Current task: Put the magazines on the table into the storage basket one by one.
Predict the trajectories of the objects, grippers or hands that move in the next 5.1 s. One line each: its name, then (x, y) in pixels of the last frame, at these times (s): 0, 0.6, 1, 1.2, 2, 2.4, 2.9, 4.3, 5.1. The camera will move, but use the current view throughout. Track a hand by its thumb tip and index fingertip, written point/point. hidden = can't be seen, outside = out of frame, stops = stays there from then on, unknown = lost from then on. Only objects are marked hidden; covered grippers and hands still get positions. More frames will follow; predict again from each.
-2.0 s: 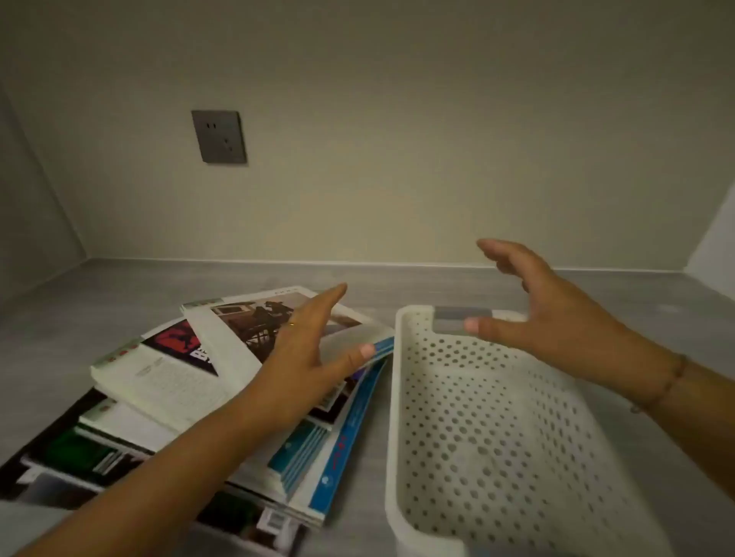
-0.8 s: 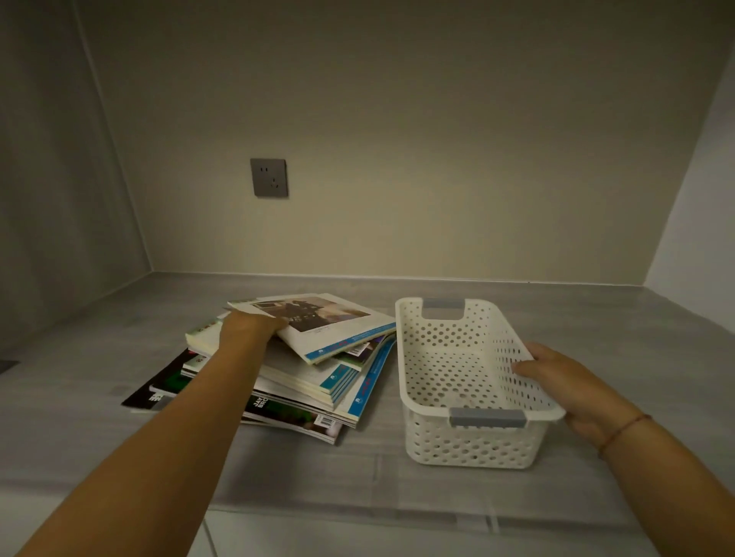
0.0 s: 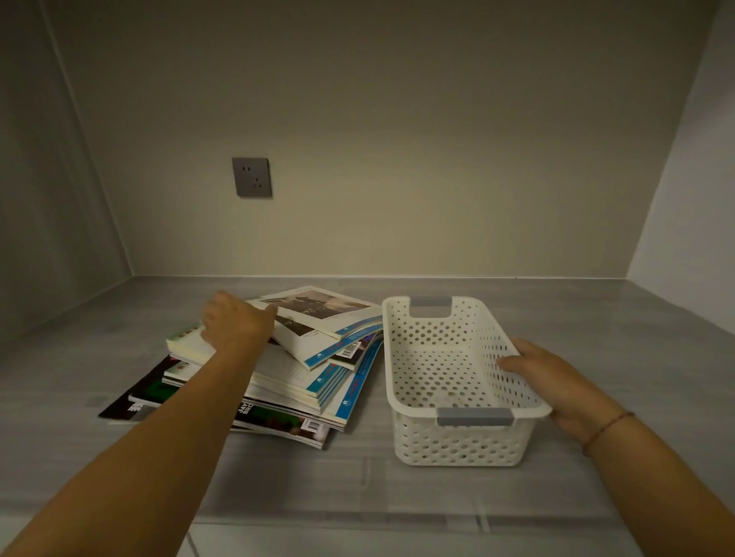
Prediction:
white magazine with green lotus cover and brown picture on back: (318, 308) (297, 325) (285, 332) (277, 336) (267, 274) (431, 259) (483, 285) (518, 289) (517, 290)
second white magazine with green lotus cover and brown picture on back: (304, 341) (304, 341) (304, 341) (304, 341) (304, 341) (304, 341) (304, 341) (287, 328) (269, 334)
left hand: (274, 306)/(226, 298) (305, 357)/(305, 340) (282, 336)/(202, 341) (265, 349)/(195, 353) (224, 261)/(239, 263) (413, 245)/(402, 230) (536, 319)/(498, 276) (275, 351)/(227, 346) (238, 334)/(227, 339)
right hand: (496, 358)/(483, 342) (495, 358)/(482, 345) (497, 358)/(484, 345) (496, 358)/(484, 346) (492, 356)/(483, 345) (491, 331)/(492, 318) (505, 333)/(497, 290) (503, 353)/(500, 356) (502, 352)/(506, 356)

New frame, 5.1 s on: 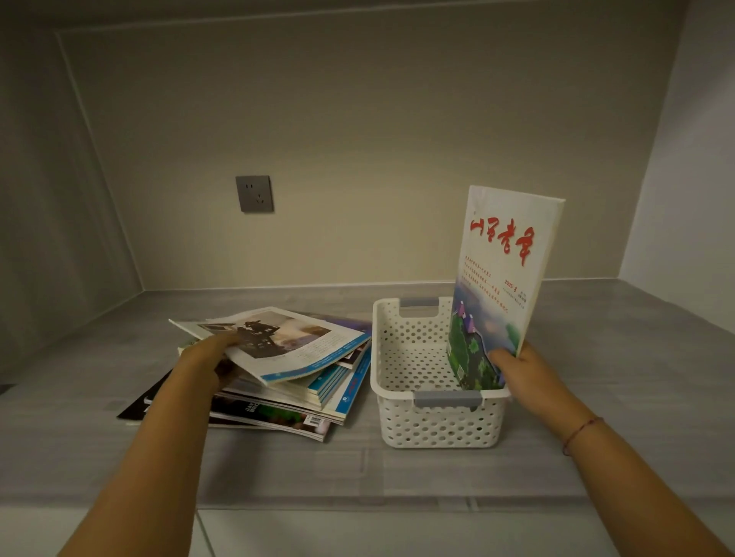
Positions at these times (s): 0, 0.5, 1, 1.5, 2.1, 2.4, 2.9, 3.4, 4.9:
white magazine with green lotus cover and brown picture on back: (496, 287) (496, 287) (506, 282) (523, 265) hidden hidden hidden hidden hidden
second white magazine with green lotus cover and brown picture on back: (273, 339) (294, 230) (450, 261) (488, 279) (492, 288) (493, 289) (492, 290) (494, 289) (498, 286)
NBA magazine with white cover and Clippers jersey on back: (350, 356) (350, 356) (350, 356) (350, 356) (350, 356) (301, 333) (282, 350) (291, 335) (430, 284)
left hand: (244, 339)/(234, 345) (276, 228)/(286, 235) (444, 290)/(427, 250) (497, 332)/(494, 301) (290, 326)/(243, 338) (301, 332)/(223, 338) (258, 357)/(200, 361) (260, 333)/(260, 337) (432, 311)/(425, 282)
right hand: (488, 346)/(490, 349) (486, 346)/(488, 347) (474, 331)/(476, 306) (472, 339)/(472, 296) (477, 357)/(476, 315) (476, 357)/(475, 316) (477, 358)/(477, 316) (479, 358)/(478, 315) (484, 331)/(479, 302)

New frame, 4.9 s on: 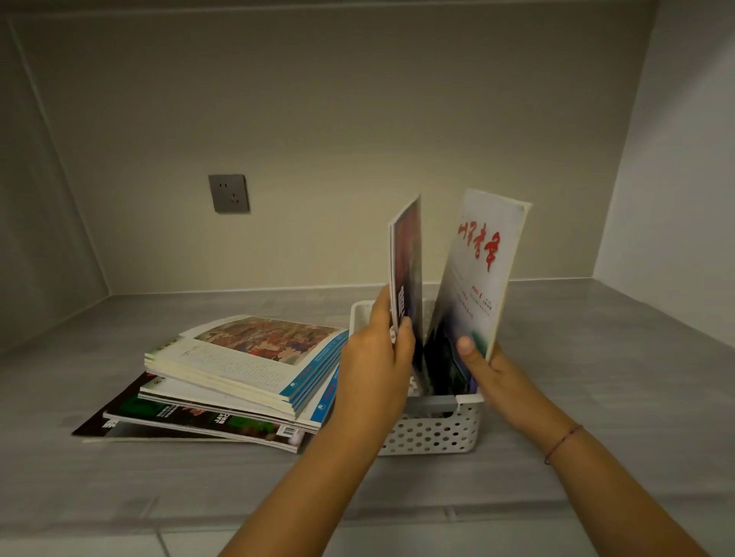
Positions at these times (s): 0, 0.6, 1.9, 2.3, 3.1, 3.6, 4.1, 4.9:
NBA magazine with white cover and Clippers jersey on back: (407, 287) (458, 290) (459, 294) (460, 294) (470, 289) hidden hidden hidden
white and pink magazine with colorful painting on back: (253, 353) (253, 353) (249, 360) (238, 324) (409, 288) (471, 290) (462, 295) (464, 296)
left hand: (408, 315)/(401, 285) (458, 315)/(463, 287) (201, 356)/(181, 367) (197, 293)/(199, 292) (420, 291)/(410, 279) (470, 346)/(462, 314) (297, 324)/(276, 313) (238, 353)/(151, 384)
right hand: (461, 335)/(456, 304) (438, 349)/(445, 302) (448, 358)/(442, 326) (450, 359)/(443, 328) (455, 347)/(457, 304) (429, 376)/(444, 306) (441, 367)/(449, 315) (441, 366)/(450, 313)

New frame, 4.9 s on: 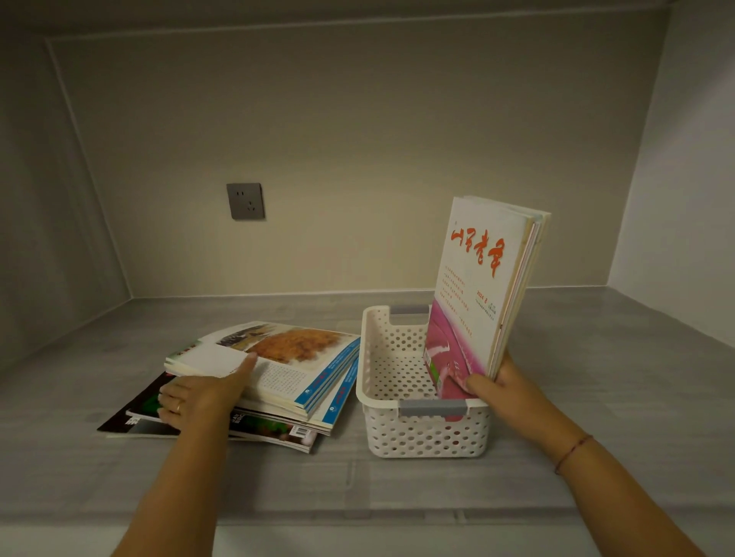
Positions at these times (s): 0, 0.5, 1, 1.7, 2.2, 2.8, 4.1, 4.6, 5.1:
white and pink magazine with colorful painting on back: (473, 301) (472, 301) (472, 299) (478, 297) (503, 281) hidden hidden hidden hidden
white magazine with brown landscape cover and orange tree on back: (266, 358) (267, 369) (264, 350) (400, 275) (477, 300) (473, 298) stops
white and purple magazine with figure illustration on back: hidden hidden hidden (269, 360) (269, 360) (269, 360) (265, 373) (254, 344) (350, 239)
left hand: (253, 355)/(170, 384) (230, 382)/(192, 382) (233, 341)/(232, 343) (390, 283)/(390, 281) (467, 343)/(472, 322) (485, 374)/(464, 306) (226, 377)/(190, 382) (226, 326)/(226, 329) (353, 233)/(360, 244)
right hand: (451, 370)/(460, 318) (453, 371)/(459, 318) (452, 370)/(462, 318) (455, 372)/(462, 319) (445, 374)/(453, 320) (438, 381)/(453, 308) (453, 382)/(454, 330) stops

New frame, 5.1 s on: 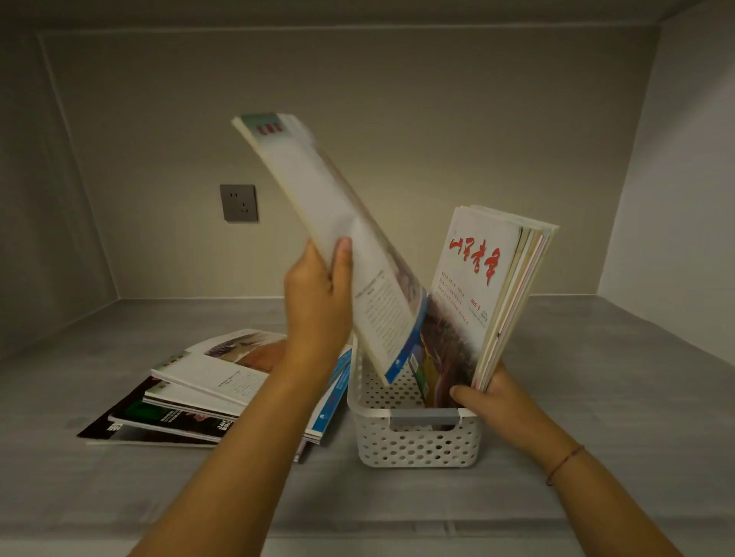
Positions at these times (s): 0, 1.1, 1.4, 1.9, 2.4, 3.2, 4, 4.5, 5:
white and purple magazine with figure illustration on back: (345, 247) (464, 302) (464, 303) (458, 309) (459, 310) (459, 310) (460, 309) (469, 299) hidden
second white magazine with brown landscape cover and orange tree on back: (235, 363) (235, 363) (235, 363) (235, 363) (253, 375) (249, 387) (234, 286) (414, 289) (464, 300)
left hand: (348, 238)/(354, 250) (479, 380)/(462, 322) (490, 384)/(458, 315) (241, 358)/(169, 375) (221, 376)/(145, 389) (214, 387)/(166, 395) (230, 267)/(237, 267) (417, 301)/(414, 300) (468, 382)/(459, 320)
right hand: (446, 389)/(453, 331) (429, 398)/(444, 321) (436, 393)/(444, 323) (441, 390)/(448, 327) (443, 390)/(449, 333) (443, 389)/(448, 330) (442, 390)/(449, 330) (439, 390)/(449, 324) (426, 403)/(442, 324)

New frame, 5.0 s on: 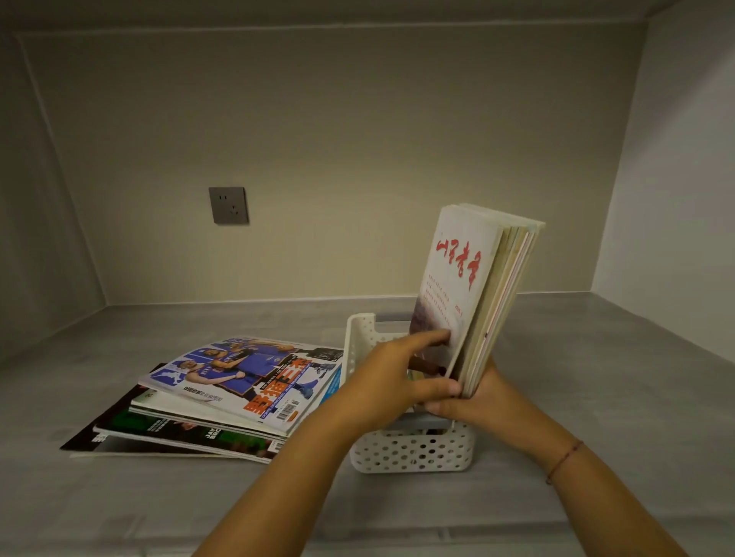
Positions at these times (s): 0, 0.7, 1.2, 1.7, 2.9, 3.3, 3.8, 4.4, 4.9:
blue NBA magazine with basketball players: (247, 374) (249, 377) (233, 391) (236, 392) (358, 255) (409, 293) (449, 303) (438, 312) (440, 311)
third white magazine with orange tree on back: hidden hidden hidden hidden (244, 386) (244, 386) (244, 386) (244, 386) (231, 401)
left hand: (460, 384)/(451, 320) (241, 373)/(163, 383) (211, 409)/(139, 406) (199, 410)/(172, 413) (402, 289)/(388, 276) (425, 334)/(416, 312) (458, 384)/(451, 330) (272, 334)/(255, 328) (209, 404)/(120, 409)
right hand: (418, 407)/(435, 325) (431, 398)/(442, 331) (431, 396)/(442, 332) (429, 396)/(442, 331) (432, 396)/(439, 337) (424, 398)/(432, 327) (423, 407)/(435, 333) (431, 400)/(438, 343) (431, 399)/(438, 346)

